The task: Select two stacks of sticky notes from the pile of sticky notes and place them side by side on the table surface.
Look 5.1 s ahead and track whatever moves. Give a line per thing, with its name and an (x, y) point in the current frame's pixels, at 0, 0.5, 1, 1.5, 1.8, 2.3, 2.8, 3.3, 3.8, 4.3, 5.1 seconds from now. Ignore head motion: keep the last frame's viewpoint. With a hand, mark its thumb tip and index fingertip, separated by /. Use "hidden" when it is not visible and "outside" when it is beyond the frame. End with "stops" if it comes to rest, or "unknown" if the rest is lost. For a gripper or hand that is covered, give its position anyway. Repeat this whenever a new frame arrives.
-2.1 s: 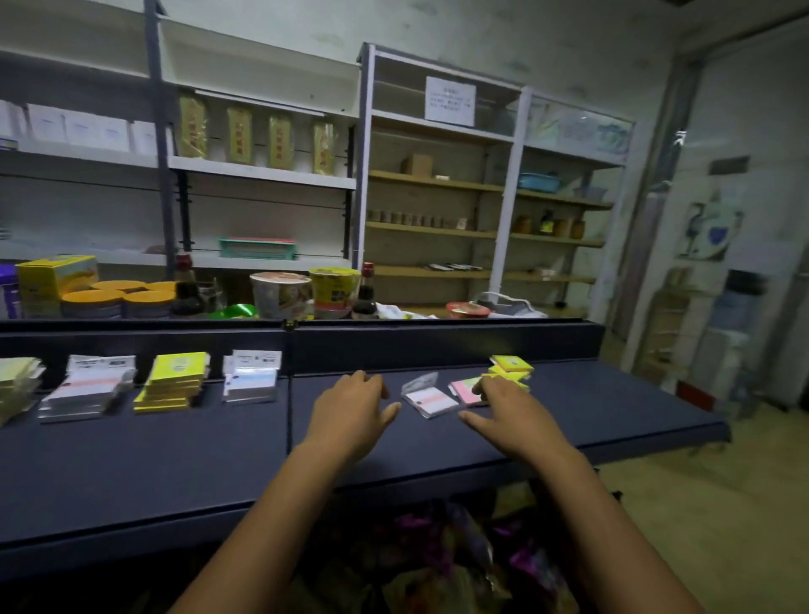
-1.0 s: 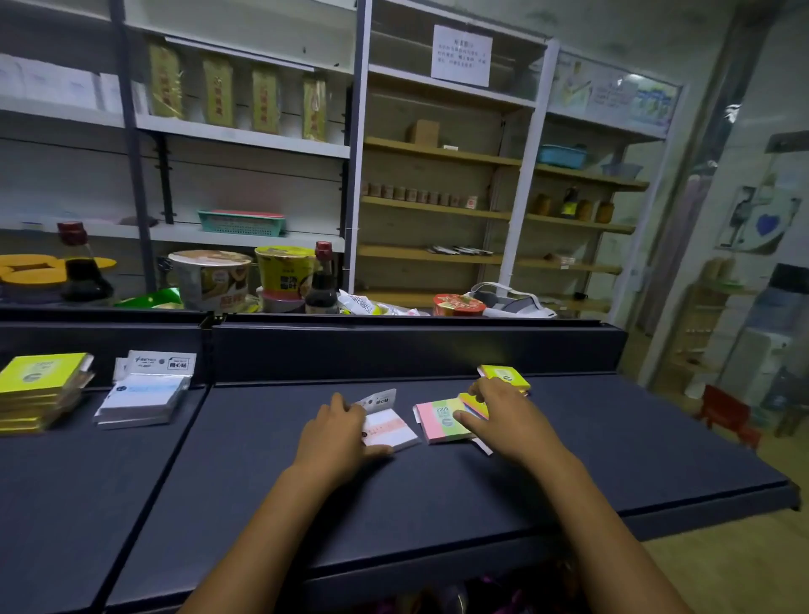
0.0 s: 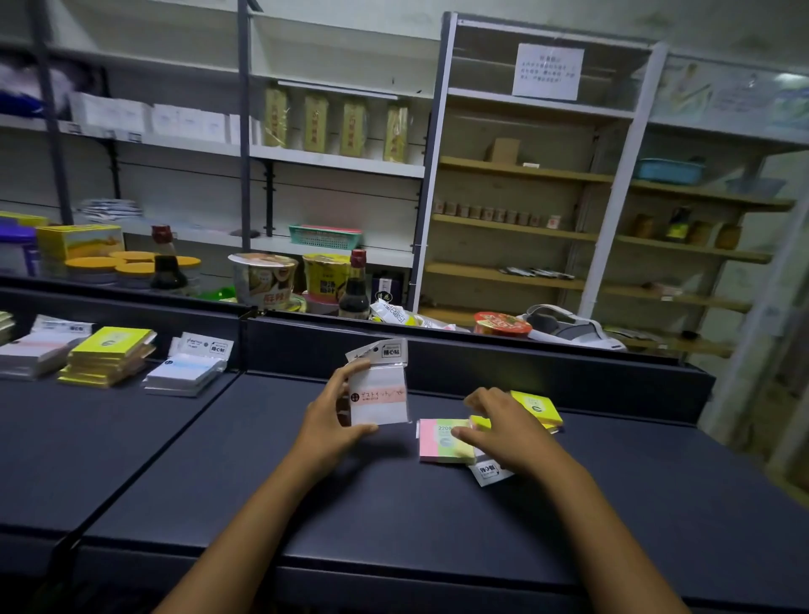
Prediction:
white sticky note pack with pink band: (378, 391) (369, 388) (355, 398) (107, 451) outside outside outside outside outside outside (16, 319)
pastel multicolor sticky note pad: (445, 439) (444, 439) (440, 409) (311, 442) (127, 491) outside outside outside outside outside outside
left hand: (377, 429)/(372, 366) (370, 426)/(356, 361) (354, 435)/(335, 371) (107, 504)/(56, 413) outside outside outside outside outside outside (4, 328)/(19, 302)
right hand: (452, 427)/(463, 401) (445, 463)/(457, 411) (440, 451)/(454, 385) (295, 490)/(334, 398) (89, 564)/(142, 436) outside outside outside outside outside (49, 302)/(95, 283)

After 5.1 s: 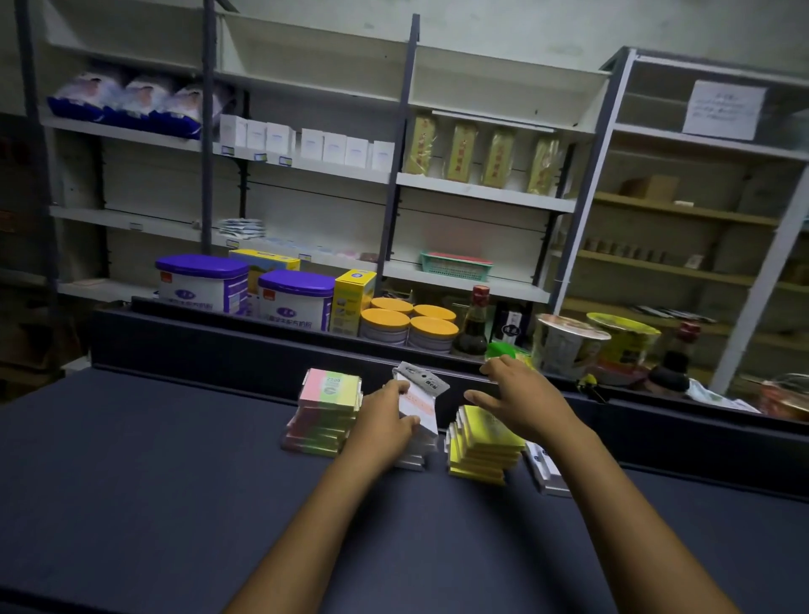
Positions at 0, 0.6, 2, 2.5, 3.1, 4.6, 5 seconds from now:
left hand: (417, 415)/(409, 382) (394, 448)/(392, 421) outside outside outside outside outside
right hand: (464, 389)/(480, 362) (475, 395)/(489, 374) outside outside outside outside outside

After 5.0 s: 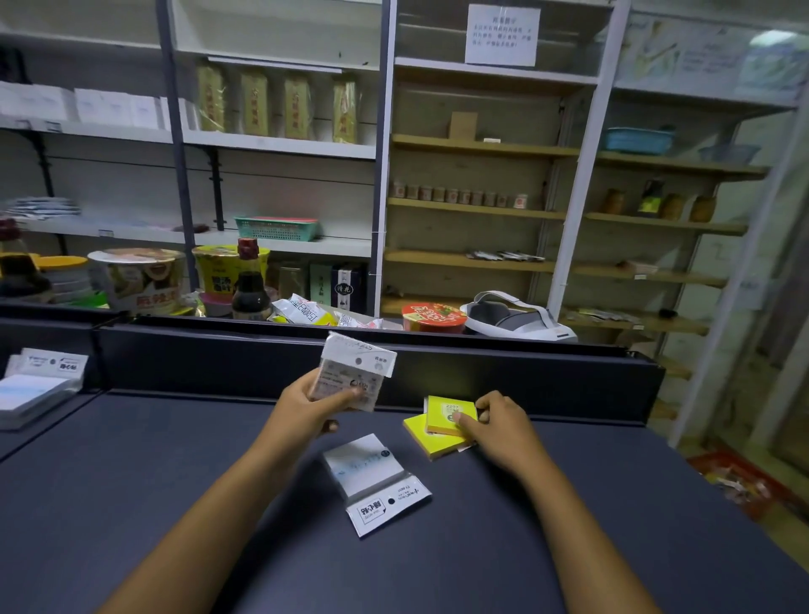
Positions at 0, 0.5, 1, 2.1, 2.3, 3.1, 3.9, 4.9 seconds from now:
yellow sticky note pad: (353, 372) (345, 373) (328, 359) outside outside outside outside outside
yellow sticky note pad: (450, 415) (451, 407) (454, 378) (136, 447) outside outside outside outside
left hand: (358, 390)/(356, 377) (353, 388)/(352, 378) (309, 361)/(338, 360) outside outside outside outside outside
right hand: (455, 412)/(476, 407) (451, 415)/(473, 397) (460, 389)/(479, 371) (151, 465)/(205, 427) outside/(38, 474) outside outside outside

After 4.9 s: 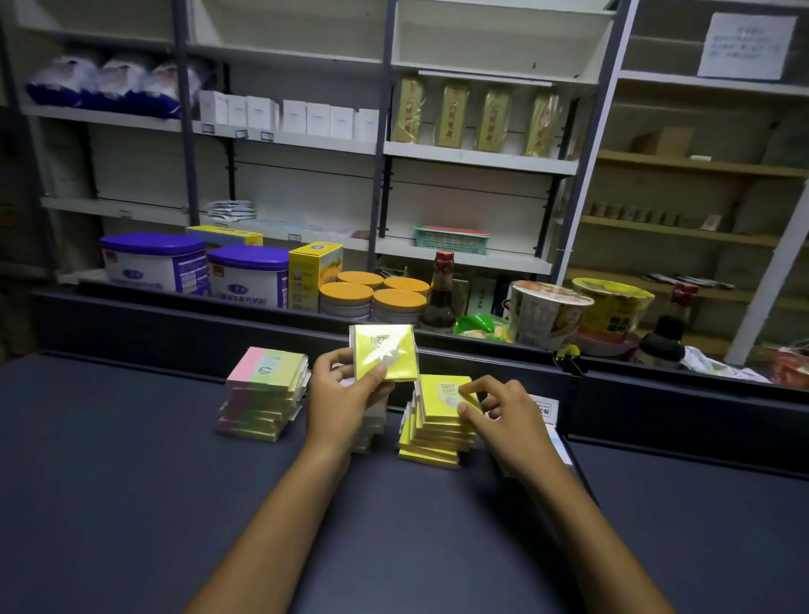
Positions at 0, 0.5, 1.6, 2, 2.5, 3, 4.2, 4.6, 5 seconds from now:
yellow sticky note pad: (384, 352) (422, 357) (454, 390) stops
left hand: (381, 365)/(358, 349) (428, 369)/(414, 342) (464, 394)/(449, 370) (680, 478)/(657, 460) outside outside outside outside outside
right hand: (458, 402)/(459, 392) (513, 401)/(525, 388) (539, 417)/(551, 402) (765, 525)/(782, 498) outside outside outside outside outside

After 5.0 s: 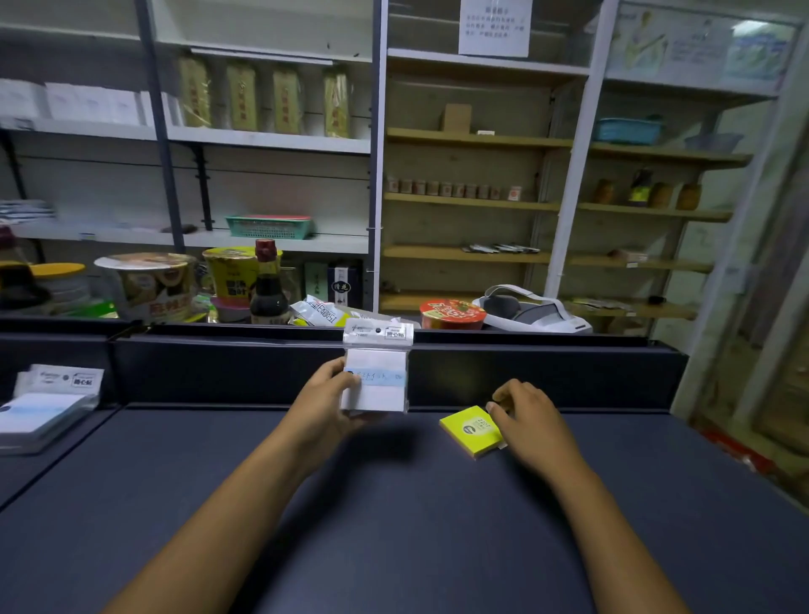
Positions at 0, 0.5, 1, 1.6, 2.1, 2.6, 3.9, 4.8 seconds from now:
yellow sticky note pad: (474, 429) (472, 424) (440, 428) (196, 586) outside outside outside outside
white sticky note pack with blue band: (375, 372) (363, 359) (309, 375) outside hidden outside outside (35, 394)
left hand: (359, 381)/(366, 362) (353, 396)/(352, 357) (296, 410)/(287, 373) outside unknown
right hand: (489, 400)/(497, 399) (462, 443)/(493, 417) (454, 452)/(458, 395) outside/(207, 607) outside outside outside (95, 374)/(133, 358)

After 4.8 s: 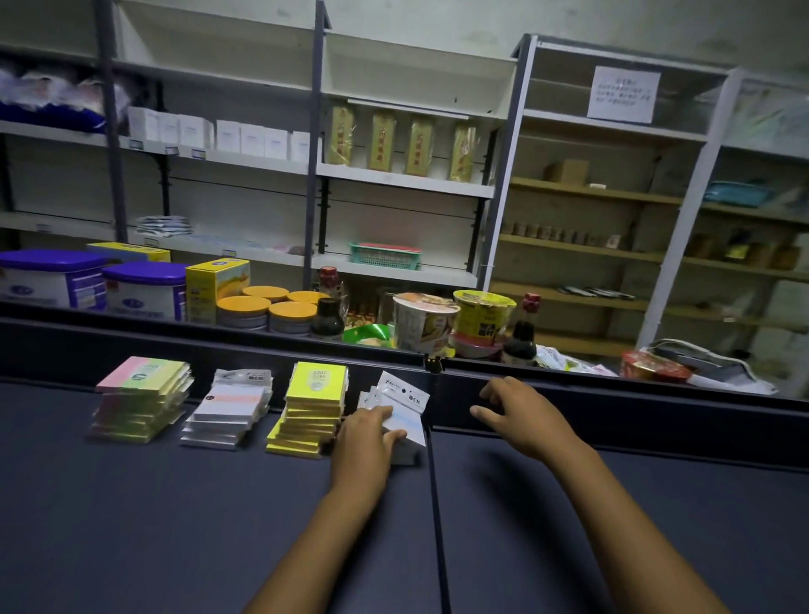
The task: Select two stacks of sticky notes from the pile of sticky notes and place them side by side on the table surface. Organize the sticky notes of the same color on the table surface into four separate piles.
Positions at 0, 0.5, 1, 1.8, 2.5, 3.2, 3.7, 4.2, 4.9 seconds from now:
stack of pastel multicolor sticky notes: (139, 408) (139, 408) (139, 408) (139, 408) (139, 408) (139, 408) (134, 410) (129, 398) (120, 394)
left hand: (401, 426)/(388, 403) (392, 429)/(383, 422) (415, 427)/(405, 409) (148, 533)/(148, 518) outside (27, 398)/(29, 404) (106, 367)/(105, 396) (102, 382)/(114, 393) (75, 421)/(119, 366)
right hand: (471, 405)/(482, 393) (471, 424)/(480, 413) (480, 432)/(488, 413) (303, 536)/(348, 468) (89, 521)/(165, 451) (127, 412)/(174, 384) (150, 364)/(184, 386) (122, 370)/(161, 368) (76, 417)/(158, 364)

